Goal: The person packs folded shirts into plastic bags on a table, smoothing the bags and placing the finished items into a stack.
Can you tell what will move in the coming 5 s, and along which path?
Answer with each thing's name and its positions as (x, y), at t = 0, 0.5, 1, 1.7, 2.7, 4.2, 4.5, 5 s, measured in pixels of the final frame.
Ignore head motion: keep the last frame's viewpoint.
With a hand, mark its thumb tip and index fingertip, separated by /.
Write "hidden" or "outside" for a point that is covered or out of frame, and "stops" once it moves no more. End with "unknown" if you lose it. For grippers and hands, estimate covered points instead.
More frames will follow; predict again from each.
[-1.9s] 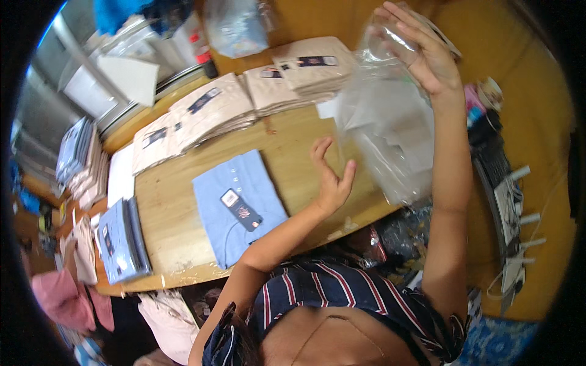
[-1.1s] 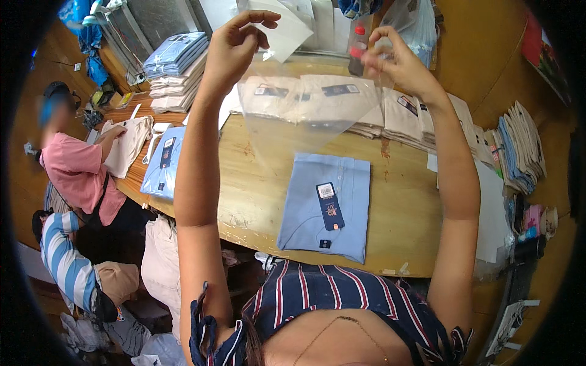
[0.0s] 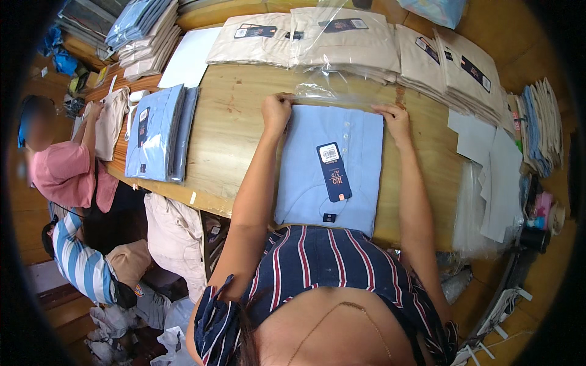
light blue folded shirt: (331, 168) (331, 168) (331, 168) (289, 161) (385, 159) (399, 156) (401, 159) (402, 163)
clear plastic bag: (337, 64) (338, 70) (338, 102) (287, 156) (377, 149) (394, 161) (395, 163) (397, 169)
left hand: (289, 97)/(289, 95) (290, 113)/(286, 111) (281, 151)/(279, 151) (250, 228)/(250, 232) (362, 78)/(365, 56) (400, 222)/(417, 214) (399, 219)/(415, 217) (395, 222)/(412, 217)
right hand: (381, 110)/(375, 109) (382, 120)/(385, 117) (380, 162)/(381, 159) (346, 201)/(350, 200) (434, 158)/(443, 141) (401, 252)/(402, 248) (397, 249)/(408, 242) (385, 251)/(388, 247)

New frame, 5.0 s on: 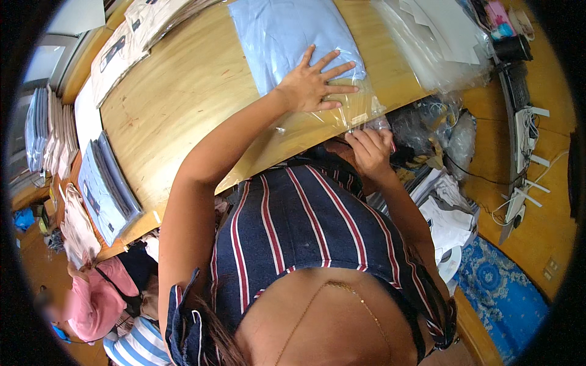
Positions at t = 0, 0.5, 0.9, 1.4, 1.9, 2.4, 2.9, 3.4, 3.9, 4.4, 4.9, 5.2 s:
light blue folded shirt: (295, 41) (297, 41) (302, 44) (306, 44) (303, 38) (299, 38) (297, 37) (295, 37) (295, 33) (296, 28) (295, 33) (299, 20)
clear plastic bag: (301, 52) (303, 52) (307, 55) (310, 55) (306, 48) (302, 47) (298, 41) (295, 37) (295, 33) (296, 28) (295, 33) (299, 20)
left hand: (341, 104)/(357, 88) (328, 106)/(345, 89) (331, 108)/(345, 89) (335, 106)/(350, 88) (287, 113)/(302, 94) (284, 132)/(280, 122) (271, 99)/(269, 98) (243, 57)/(249, 63) (250, 49)/(241, 52) (259, 57)/(246, 39) (267, 97)/(257, 78) (234, 58)/(219, 53)
right hand: (354, 140)/(353, 133) (329, 137)/(330, 123) (335, 153)/(334, 140) (312, 157)/(308, 147) (395, 95)/(385, 77) (379, 94)/(376, 88) (371, 58)/(368, 57) (360, 27)/(357, 32) (348, 27)/(353, 25) (345, 39)/(349, 18) (361, 77)/(359, 50) (393, 17)/outside

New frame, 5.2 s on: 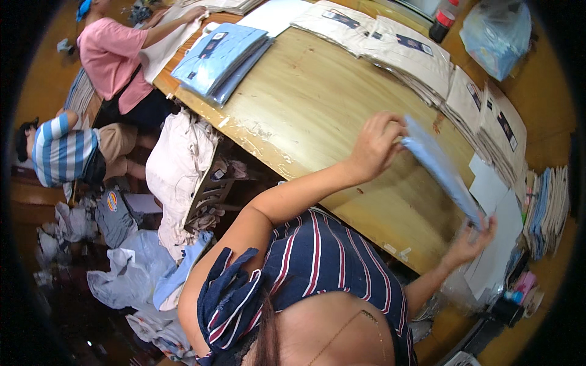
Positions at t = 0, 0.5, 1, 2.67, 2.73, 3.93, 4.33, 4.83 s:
light blue folded shirt: (441, 171) (376, 186) (376, 180) (213, 53) (221, 49) (283, 5) outside outside
clear plastic bag: (441, 171) (376, 186) (376, 180) (213, 53) (221, 49) (283, 5) outside outside
stack of bagged blue shirts: (221, 61) (221, 61) (221, 61) (221, 61) (221, 61) (277, 19) (275, 11) (271, 11)
left hand: (401, 144)/(404, 134) (386, 161)/(383, 131) (386, 164)/(386, 141) (183, 53)/(183, 56) (194, 49)/(199, 56) (263, 4)/(262, 6) (239, 13)/(240, 16) (246, 18)/(252, 26)
right hand: (473, 223)/(483, 214) (426, 169)/(446, 156) (395, 160)/(408, 145) (256, 53)/(247, 67) (253, 50)/(243, 62) (292, 12)/(291, 18) (288, 10)/(309, 18) (291, 4)/(309, 14)

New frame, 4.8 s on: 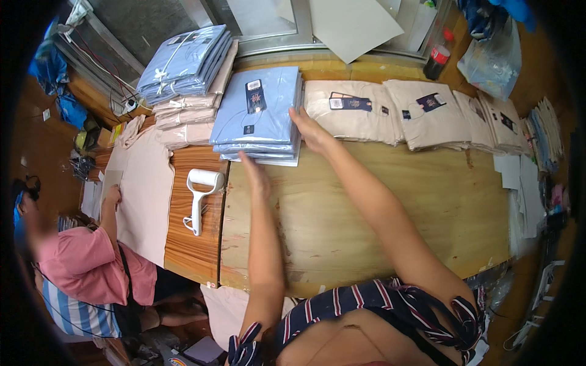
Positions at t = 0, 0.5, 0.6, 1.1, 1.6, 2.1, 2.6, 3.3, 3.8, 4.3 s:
left hand: (238, 153)/(240, 152) (235, 254)/(211, 242) (238, 265)/(210, 252) unknown
right hand: (289, 112)/(302, 109) (407, 233)/(420, 209) (401, 231)/(410, 208) (404, 282)/(404, 265) (464, 292)/(470, 283) (512, 274)/(511, 271) (567, 158)/(565, 159) (556, 143)/(555, 144) (561, 141)/(558, 143) (561, 141)/(557, 141)

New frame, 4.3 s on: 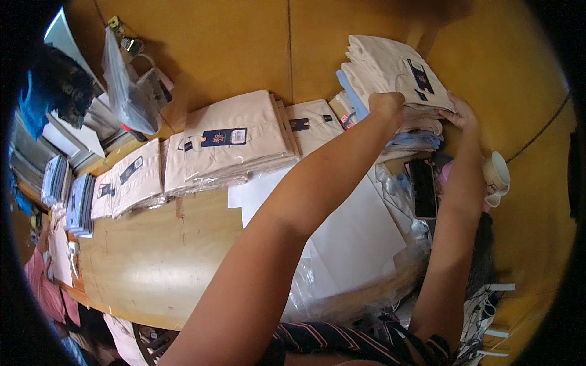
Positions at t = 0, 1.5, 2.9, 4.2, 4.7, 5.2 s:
cream folded shirt: (401, 71) (174, 284) stops
clear plastic bag: hidden hidden (295, 282) (304, 285) (319, 288) (308, 264)
left hand: (399, 93)/(396, 93) (151, 284)/(150, 280) (169, 281)/(170, 271) (302, 271)/(309, 265) (304, 273)/(307, 267) (285, 282)/(296, 274)
right hand: (447, 87)/(441, 91) (216, 268)/(222, 257) (298, 298)/(306, 285) (327, 289)/(332, 272) (346, 282)/(348, 280) (350, 148)/(361, 129)

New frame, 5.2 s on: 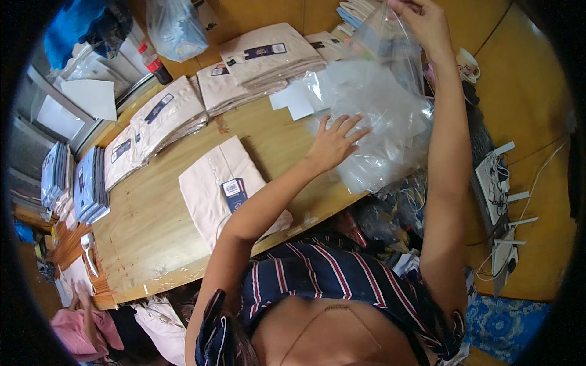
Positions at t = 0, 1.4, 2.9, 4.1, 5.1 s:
clear plastic bag: (385, 78) (260, 99) (163, 206) (158, 253) (156, 243)
left hand: (350, 143)/(362, 125) (181, 140)/(181, 133) (160, 230)/(149, 215) (150, 272)/(140, 266) (188, 234)/(165, 233)
right hand: outside (344, 63)/(343, 61) (170, 230)/(161, 225) (168, 225)/(163, 229) (169, 231)/(171, 220)

